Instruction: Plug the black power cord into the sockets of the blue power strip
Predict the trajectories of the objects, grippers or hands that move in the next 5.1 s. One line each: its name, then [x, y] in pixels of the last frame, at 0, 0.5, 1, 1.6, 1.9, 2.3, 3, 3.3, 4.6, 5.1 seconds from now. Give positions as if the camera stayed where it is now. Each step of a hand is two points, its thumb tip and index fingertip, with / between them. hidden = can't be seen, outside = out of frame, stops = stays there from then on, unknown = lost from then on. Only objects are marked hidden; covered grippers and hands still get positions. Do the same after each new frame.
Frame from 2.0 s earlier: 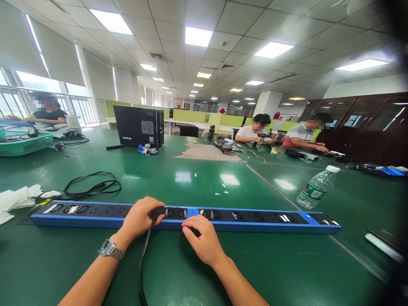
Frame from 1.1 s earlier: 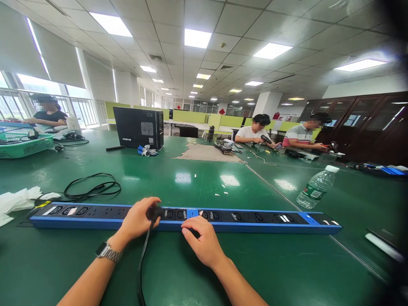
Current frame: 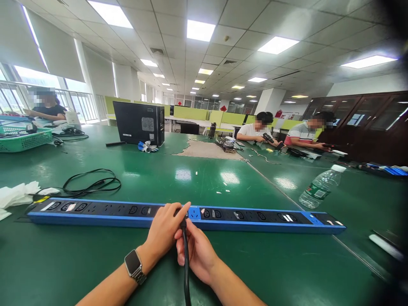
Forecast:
black power cord with plug: [184, 224] [205, 211] [198, 212] [196, 216] [196, 215] [196, 215] [196, 214] [198, 215] [197, 211] [195, 214]
left hand: [180, 219]/[189, 205] [183, 220]/[185, 201] [183, 222]/[188, 206] [187, 234]/[198, 211] [186, 234]/[197, 212] [185, 233]/[197, 213] [187, 235]/[196, 211] [186, 234]/[196, 213] [187, 233]/[195, 212] [187, 231]/[194, 221]
right hand: [186, 218]/[175, 236] [206, 209]/[207, 223] [202, 211]/[202, 228] [196, 214]/[196, 231] [194, 216]/[195, 236] [196, 216]/[195, 232] [198, 218]/[194, 223] [200, 220]/[197, 229] [204, 220]/[193, 216] [206, 223]/[193, 214]

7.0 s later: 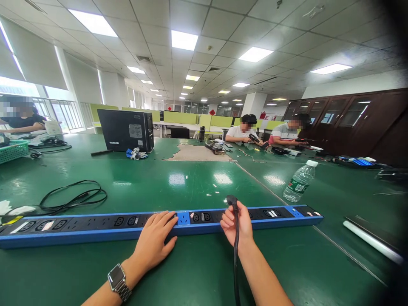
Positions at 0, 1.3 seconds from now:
black power cord with plug: [233, 203] [220, 216]
right hand: [235, 201]/[233, 210] [219, 211]/[220, 228]

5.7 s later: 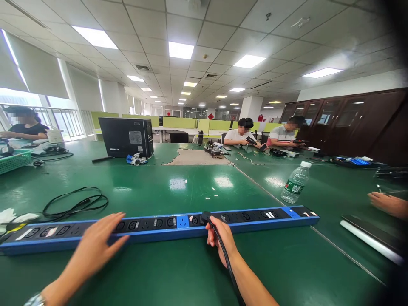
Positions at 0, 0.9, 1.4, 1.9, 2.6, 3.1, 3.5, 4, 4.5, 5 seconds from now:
black power cord with plug: [207, 218] [183, 220] [183, 220] [185, 221] [185, 223] [184, 223] [162, 203] [141, 222] [141, 222] [144, 225]
left hand: [135, 235]/[134, 215] [169, 236]/[166, 215] [169, 235]/[166, 213] [181, 225]/[190, 212] [177, 225]/[189, 212] [179, 224]/[188, 213] [165, 209]/[166, 196] [148, 222]/[146, 213] [147, 222]/[147, 214] [148, 226]/[150, 216]
right hand: [209, 215]/[206, 229] [183, 216]/[179, 231] [185, 214]/[187, 233] [194, 216]/[189, 217] stops

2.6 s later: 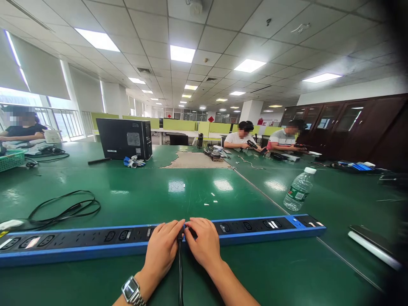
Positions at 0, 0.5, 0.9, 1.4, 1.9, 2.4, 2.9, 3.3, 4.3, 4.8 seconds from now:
black power cord with plug: [181, 233] [179, 234] [156, 212] [133, 232] [132, 232] [136, 235] [136, 236] [123, 220] [179, 232] [181, 223]
left hand: [172, 235]/[186, 221] [174, 235]/[185, 222] [158, 219]/[161, 204] [139, 232]/[139, 221] [138, 233]/[140, 222] [140, 236]/[143, 224] [139, 241]/[141, 224] [133, 224]/[130, 213] [172, 236]/[175, 216] [172, 239]/[176, 219]
right hand: [188, 228]/[184, 225] [189, 227]/[185, 225] [190, 227]/[185, 225] [190, 227]/[185, 225] [190, 227]/[185, 225] [191, 228]/[185, 225] [190, 228]/[185, 225] [190, 228]/[185, 224] [185, 230]/[185, 248] [184, 227]/[178, 237]

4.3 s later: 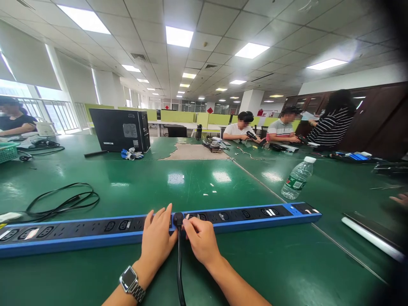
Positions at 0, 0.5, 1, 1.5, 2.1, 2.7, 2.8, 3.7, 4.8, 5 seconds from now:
black power cord with plug: [178, 221] [181, 213] [217, 206] [217, 214] [218, 215] [220, 215] [220, 215] [219, 213] [218, 214] [216, 215]
left hand: [172, 226]/[175, 206] [172, 228]/[175, 209] [179, 229]/[176, 208] stops
right hand: [185, 219]/[185, 236] [184, 216]/[178, 226] [218, 201]/[218, 213] [217, 208]/[222, 222] [217, 210]/[222, 226] [217, 211]/[230, 227] [218, 210]/[229, 227] [220, 208]/[224, 222] [220, 207]/[228, 222] [214, 209]/[225, 222]

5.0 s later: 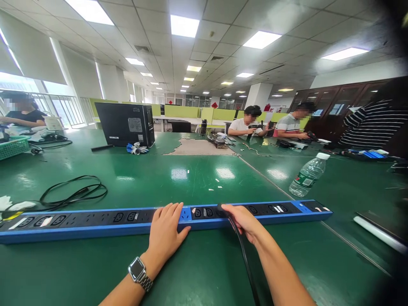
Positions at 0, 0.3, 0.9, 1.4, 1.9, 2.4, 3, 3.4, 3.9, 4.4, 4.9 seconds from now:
black power cord with plug: [222, 209] [221, 210] [222, 212] [221, 212] [231, 201] [189, 226] [175, 213] [182, 213] stops
left hand: [185, 224]/[184, 204] [185, 224]/[184, 204] [185, 224]/[184, 205] [185, 224]/[184, 205] [186, 224]/[185, 204] [186, 229]/[194, 211] [179, 212]/[175, 203] [183, 215]/[182, 205] stops
right hand: [220, 204]/[231, 217] [220, 207]/[233, 220] [220, 209]/[233, 220] [221, 208]/[228, 226] [230, 206]/[234, 217] [196, 228]/[200, 242] [191, 234]/[198, 246] [188, 236]/[197, 249] [184, 240]/[193, 252] stops

